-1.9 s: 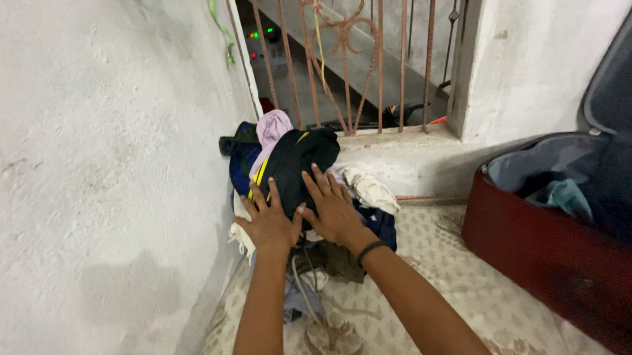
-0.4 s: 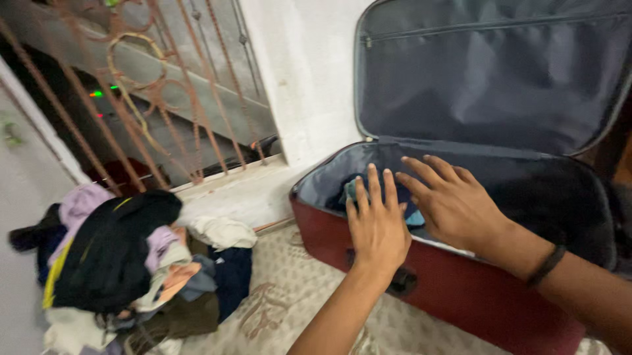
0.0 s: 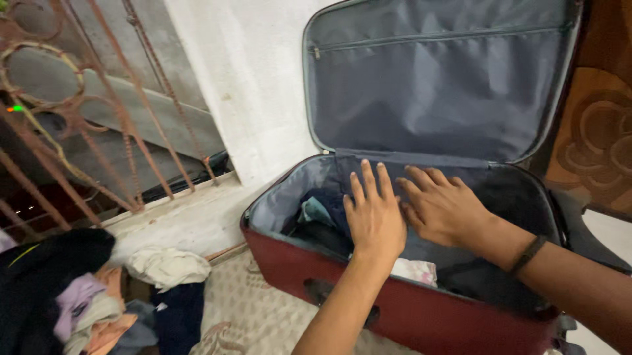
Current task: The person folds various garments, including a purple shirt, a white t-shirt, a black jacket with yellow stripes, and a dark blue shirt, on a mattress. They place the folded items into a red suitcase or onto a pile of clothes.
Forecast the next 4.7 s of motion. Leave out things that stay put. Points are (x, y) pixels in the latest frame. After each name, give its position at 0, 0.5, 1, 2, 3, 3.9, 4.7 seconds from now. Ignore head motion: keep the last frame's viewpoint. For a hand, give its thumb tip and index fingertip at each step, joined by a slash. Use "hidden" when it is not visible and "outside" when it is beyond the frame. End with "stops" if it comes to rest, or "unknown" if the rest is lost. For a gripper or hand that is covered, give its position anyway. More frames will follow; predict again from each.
dark navy shirt: (332, 205) (332, 205) (332, 205) (339, 198) (324, 203) (267, 239) outside
left hand: (397, 206)/(378, 165) (377, 232)/(366, 194) (338, 218)/(337, 183) (334, 221)/(327, 196) (309, 188)/(301, 167) (229, 223)/(227, 212) outside
right hand: (405, 206)/(402, 178) (387, 225)/(384, 195) (353, 231)/(355, 197) (356, 218)/(355, 212) (321, 171)/(319, 159) (274, 239)/(265, 222) outside

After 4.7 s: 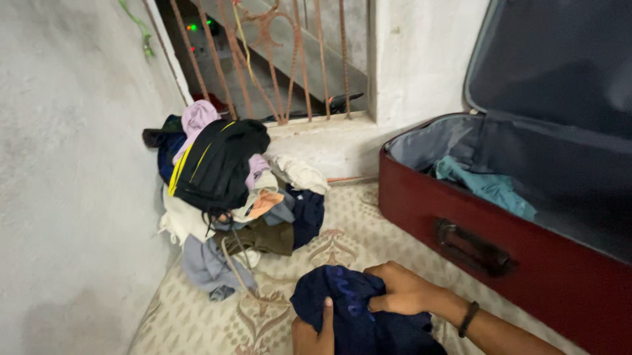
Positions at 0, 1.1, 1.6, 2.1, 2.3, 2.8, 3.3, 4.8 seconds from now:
dark navy shirt: (360, 316) (362, 328) (366, 320) (364, 312) (370, 317) (368, 320) (364, 312) (367, 315)
left hand: (328, 301)/(324, 286) (359, 273)/(353, 277) (356, 278)/(358, 275) (346, 269)/(346, 262) (370, 292)/(359, 263) (354, 285)/(352, 274) (339, 276)/(337, 260) (360, 307)/(363, 275)
right hand: (373, 307)/(369, 294) (361, 285)/(364, 302) (385, 284)/(373, 289) (380, 306)/(369, 295) (376, 298)/(369, 295) (388, 295)/(371, 277) (388, 266)/(381, 263) (381, 314)/(375, 253)

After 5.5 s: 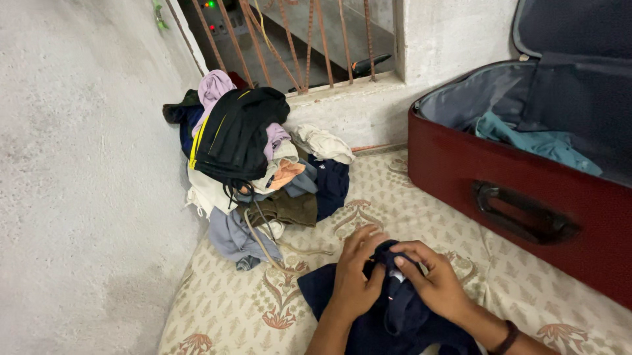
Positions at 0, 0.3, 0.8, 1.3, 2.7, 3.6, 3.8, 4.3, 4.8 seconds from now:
dark navy shirt: (393, 311) (394, 311) (390, 311) (394, 300) (414, 292) (376, 253) (374, 250) (358, 203) (378, 289)
left hand: (381, 265)/(382, 236) (389, 267)/(382, 255) (377, 253)/(372, 246) (361, 256)/(359, 245) (334, 283)/(324, 266) (264, 201)/(273, 201) (288, 270)/(279, 243) (200, 177)/(182, 190) (294, 222)/(287, 217)
right hand: (399, 264)/(393, 250) (406, 254)/(398, 241) (404, 278)/(395, 262) (411, 255)/(410, 227) (421, 266)/(414, 253) (433, 184)/(417, 174) (442, 167)/(421, 158) (437, 65)/(468, 27) (428, 164)/(400, 163)

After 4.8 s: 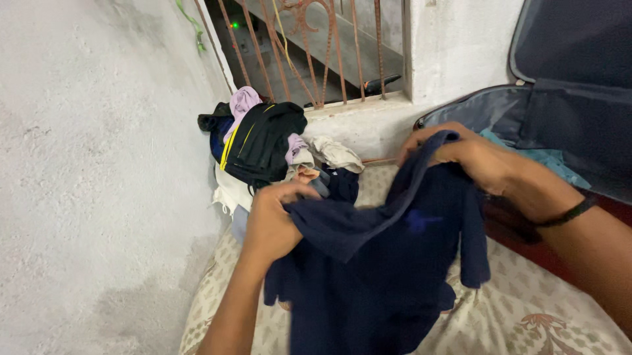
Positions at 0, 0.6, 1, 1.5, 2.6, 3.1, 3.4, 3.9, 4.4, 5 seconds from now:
dark navy shirt: (380, 261) (390, 276) (363, 246) (344, 216) (368, 271) (355, 250) (358, 246) (341, 185) (290, 140) (240, 95)
left hand: (317, 206)/(312, 203) (366, 221)/(363, 198) (310, 178)/(324, 168) (270, 180)/(274, 169) (347, 235)/(350, 214) (336, 197)/(344, 183) (316, 208)/(339, 200) (300, 207)/(327, 193) (281, 165)/(279, 156) (192, 106)/(187, 99)
right hand: (424, 167)/(403, 165) (392, 213)/(367, 168) (400, 242)/(392, 203) (399, 260)/(399, 235) (379, 245)/(376, 211) (344, 289)/(362, 229) (350, 284)/(368, 226) (329, 205)/(350, 161) (287, 145)/(296, 109) (272, 65)/(277, 49)

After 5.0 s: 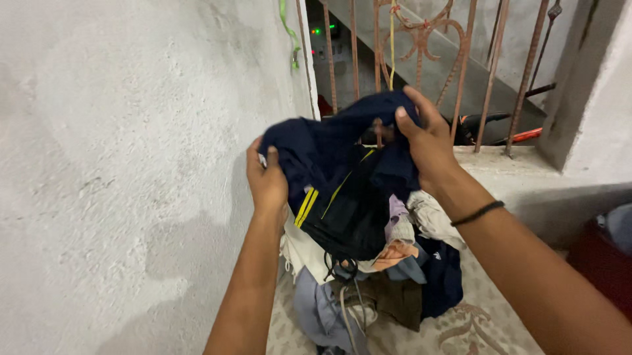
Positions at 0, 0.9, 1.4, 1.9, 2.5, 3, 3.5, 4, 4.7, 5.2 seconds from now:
dark navy shirt: (338, 143) (325, 159) (339, 179) stops
teal garment: (621, 223) (621, 223) (621, 223) (621, 223) (621, 223) (621, 223) (621, 223) outside outside outside
left hand: (273, 148)/(266, 135) (324, 183)/(305, 168) (359, 250)/(339, 210) (440, 324)/(427, 269) outside outside outside outside outside outside
right hand: (397, 114)/(404, 89) (343, 193)/(352, 162) (361, 251)/(367, 206) (451, 310)/(445, 253) outside outside outside outside outside outside

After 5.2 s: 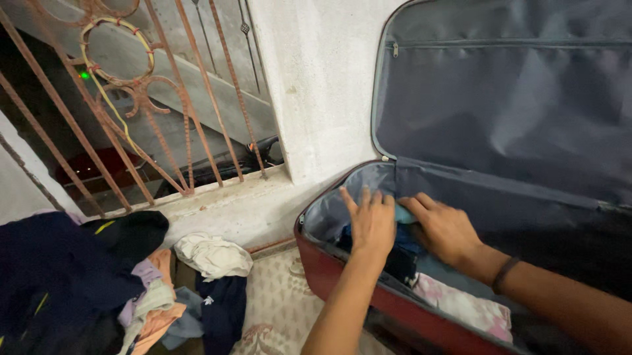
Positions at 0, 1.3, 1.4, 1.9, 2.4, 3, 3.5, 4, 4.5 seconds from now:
teal garment: (403, 213) outside outside outside outside outside outside outside outside
left hand: (387, 214)/(385, 201) outside outside outside outside outside outside outside outside
right hand: (415, 231)/(400, 200) outside outside outside outside outside outside outside outside

